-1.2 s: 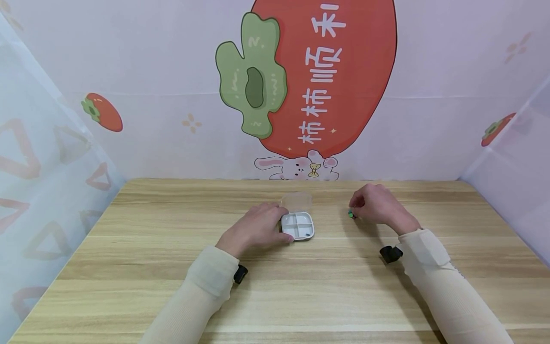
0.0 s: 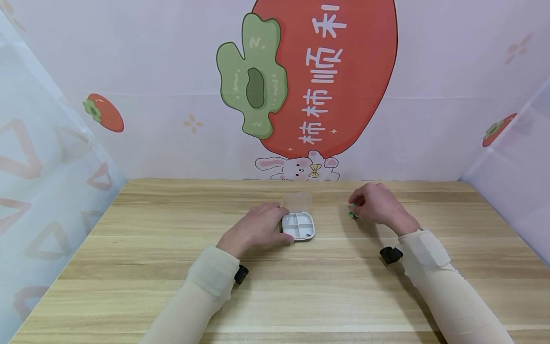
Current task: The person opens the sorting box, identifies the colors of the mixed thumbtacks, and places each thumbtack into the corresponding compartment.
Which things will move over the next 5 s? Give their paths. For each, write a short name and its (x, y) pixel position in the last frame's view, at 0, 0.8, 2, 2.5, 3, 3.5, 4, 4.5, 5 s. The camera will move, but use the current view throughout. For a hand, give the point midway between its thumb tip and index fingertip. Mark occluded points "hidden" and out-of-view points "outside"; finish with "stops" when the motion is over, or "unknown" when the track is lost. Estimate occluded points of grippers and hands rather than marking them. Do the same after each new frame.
green thumbtack: (352, 205) (346, 205) (325, 211) (319, 216) (316, 217) (313, 219) (313, 220) (311, 221) hidden
right hand: (348, 209) (342, 210) (319, 216) (313, 220) (309, 222) (307, 224) stops

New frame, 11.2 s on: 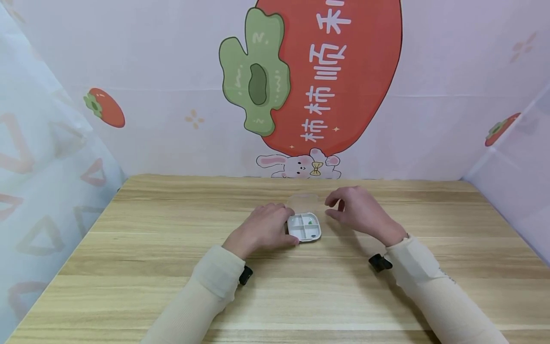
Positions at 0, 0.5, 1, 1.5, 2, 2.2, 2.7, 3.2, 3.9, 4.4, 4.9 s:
right hand: (323, 211) (336, 206) (346, 207) (351, 209) (355, 213) stops

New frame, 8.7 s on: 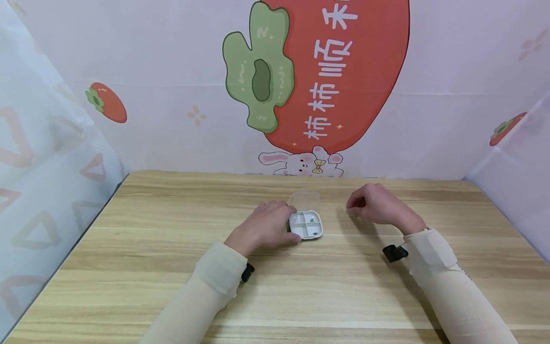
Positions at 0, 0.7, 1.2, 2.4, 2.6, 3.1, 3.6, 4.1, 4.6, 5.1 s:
purple thumbtack: hidden hidden (349, 202) (342, 202) (340, 203) (336, 205) (330, 208) (325, 211) (317, 216) (312, 220)
right hand: (348, 213) (348, 212) (345, 206) (339, 207) (336, 208) (330, 210) (325, 213) (319, 217) (310, 222) (304, 225)

